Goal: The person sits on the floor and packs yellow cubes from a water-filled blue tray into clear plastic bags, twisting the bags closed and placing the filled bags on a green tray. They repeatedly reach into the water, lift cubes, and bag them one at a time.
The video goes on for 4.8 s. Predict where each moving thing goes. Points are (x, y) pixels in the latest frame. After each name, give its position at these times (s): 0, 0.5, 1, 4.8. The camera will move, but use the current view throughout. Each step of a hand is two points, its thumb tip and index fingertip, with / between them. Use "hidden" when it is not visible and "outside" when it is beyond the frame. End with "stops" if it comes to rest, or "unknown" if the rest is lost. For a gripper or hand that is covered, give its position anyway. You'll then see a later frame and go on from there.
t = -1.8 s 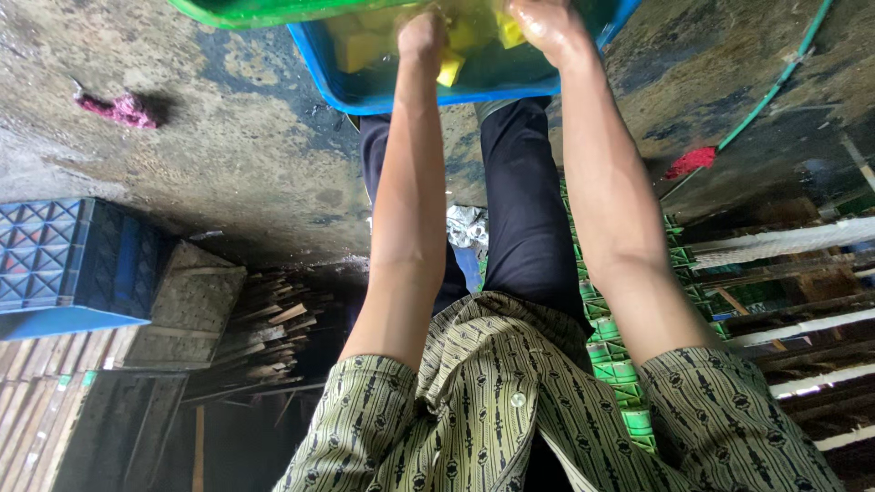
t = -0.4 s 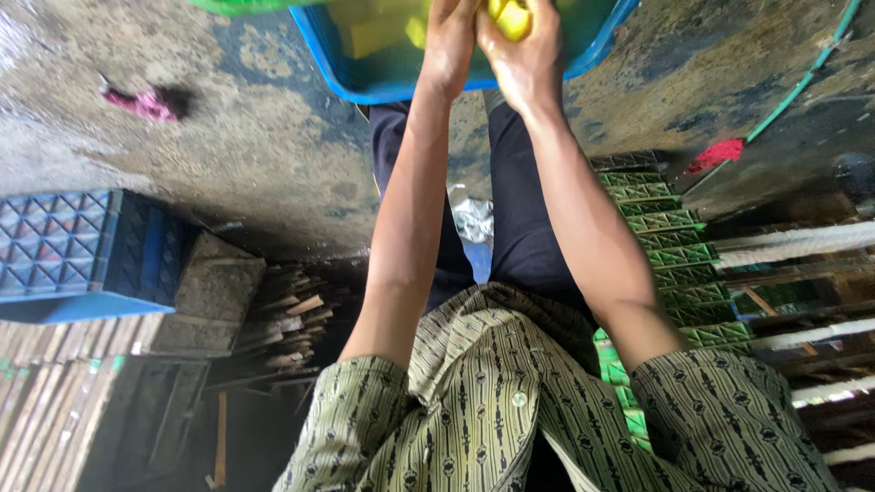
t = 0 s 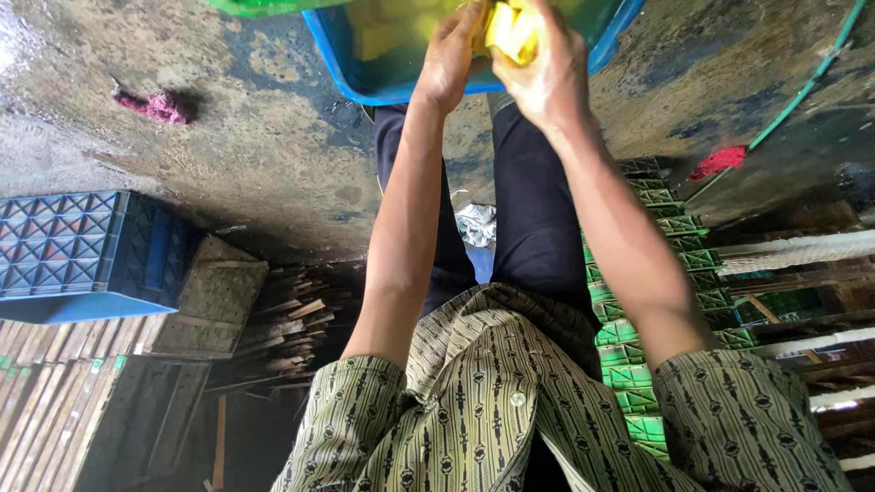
handful of yellow cubes: (509, 31) (502, 50) (494, 84) hidden
left hand: outside (492, 1)/(511, 11) (486, 44)/(505, 25) unknown
right hand: (494, 56)/outside (495, 65)/(508, 14) (497, 99)/(514, 43) (466, 5)/outside

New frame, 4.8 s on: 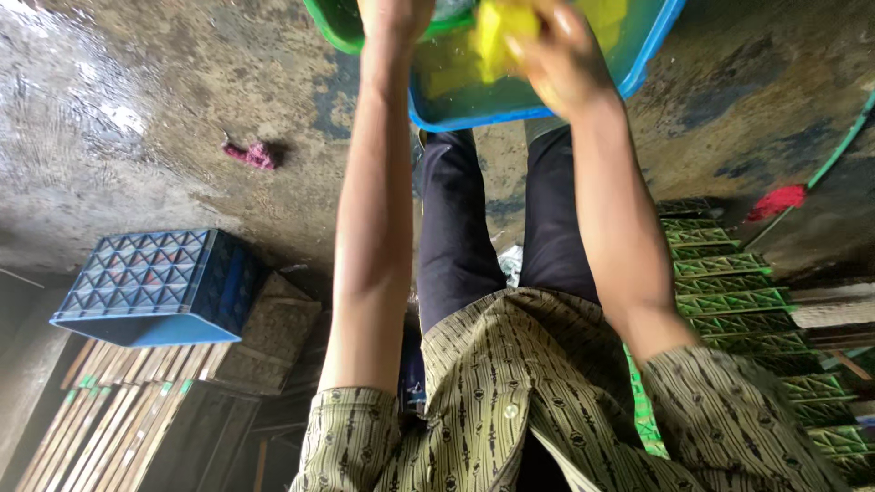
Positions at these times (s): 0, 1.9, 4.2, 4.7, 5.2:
right hand: (518, 48)/(517, 19) (460, 67)/(466, 49) (571, 65)/(583, 51) unknown

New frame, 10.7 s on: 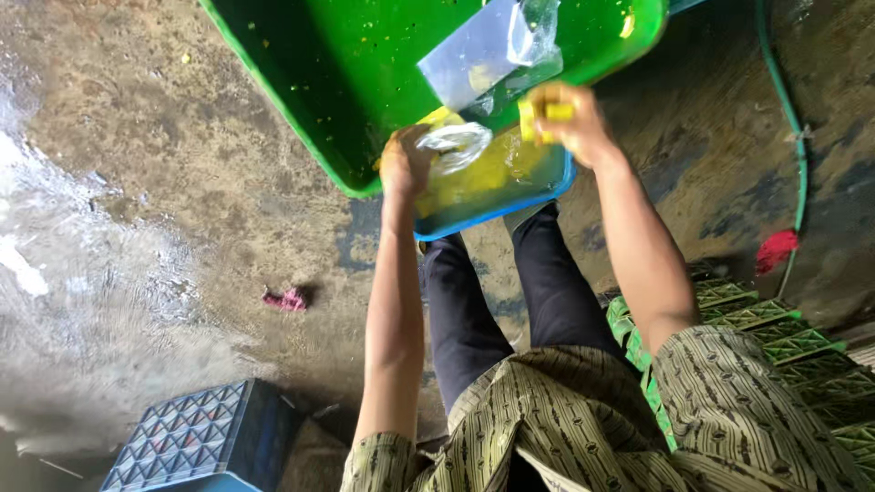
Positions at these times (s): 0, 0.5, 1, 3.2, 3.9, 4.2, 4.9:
clear plastic bag: (450, 141) (429, 157) (435, 158) hidden hidden hidden hidden
clear plastic bag: hidden hidden hidden hidden hidden (561, 39) (602, 68)
left hand: (439, 142)/(430, 120) (412, 172)/(382, 145) (416, 163)/(408, 146) (683, 25)/outside (475, 32)/(497, 60) (556, 51)/(537, 72) (583, 85)/(562, 82)

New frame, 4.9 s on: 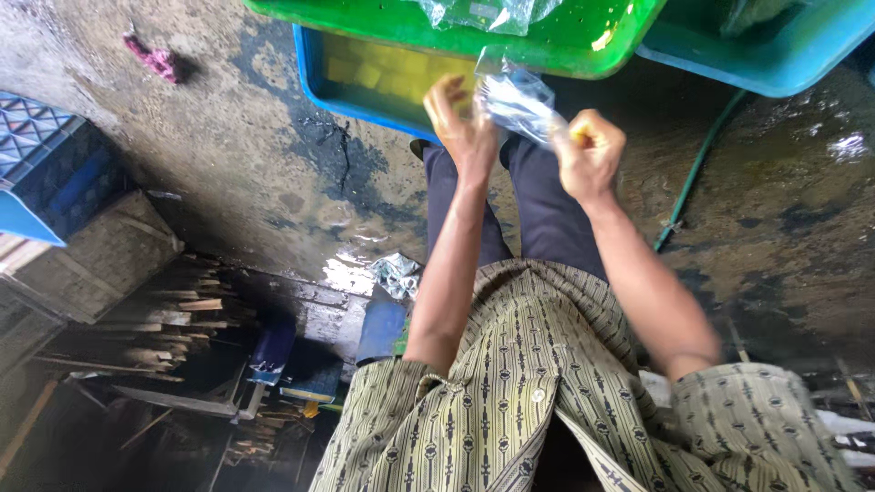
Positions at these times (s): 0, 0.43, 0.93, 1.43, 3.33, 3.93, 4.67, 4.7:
clear plastic bag: (515, 98) (510, 115) (413, 55) (355, 75) hidden (396, 65) hidden hidden
left hand: (497, 99)/(481, 82) (506, 72)/(487, 47) (398, 32)/outside (310, 51)/(286, 15) (393, 66)/(381, 63) (386, 84)/(397, 78) (359, 84)/(385, 78) (359, 83)/(384, 77)
right hand: (558, 129)/(578, 144) (533, 152)/(539, 105) (451, 94)/(451, 28) (411, 66)/(408, 22) (411, 78)/(422, 71) (396, 129)/(417, 96) (398, 117)/(414, 91) (398, 118)/(412, 91)

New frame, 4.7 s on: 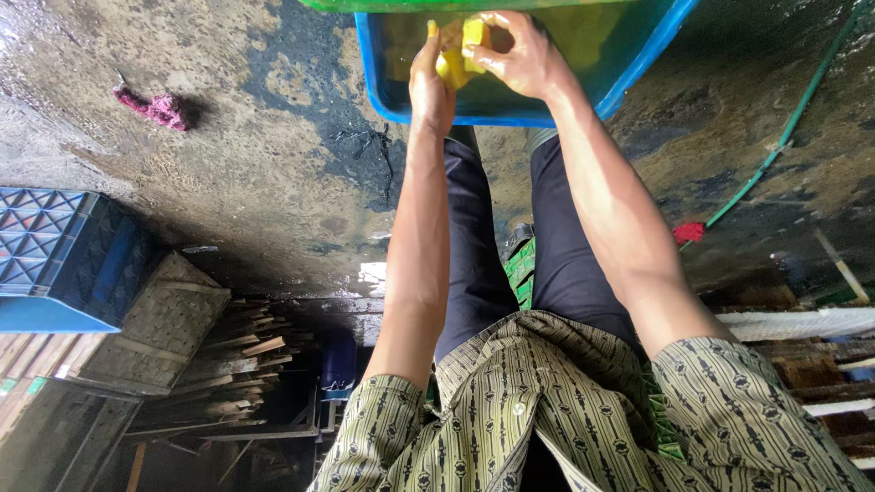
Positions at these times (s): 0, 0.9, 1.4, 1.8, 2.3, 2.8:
handful of yellow cubes: (463, 53) outside outside outside outside outside
handful of yellow cubes: hidden hidden hidden hidden (475, 43) (546, 78)
right hand: (471, 56)/(482, 16) outside outside (441, 46)/(465, 4) (450, 53)/(470, 1) (528, 53)/outside

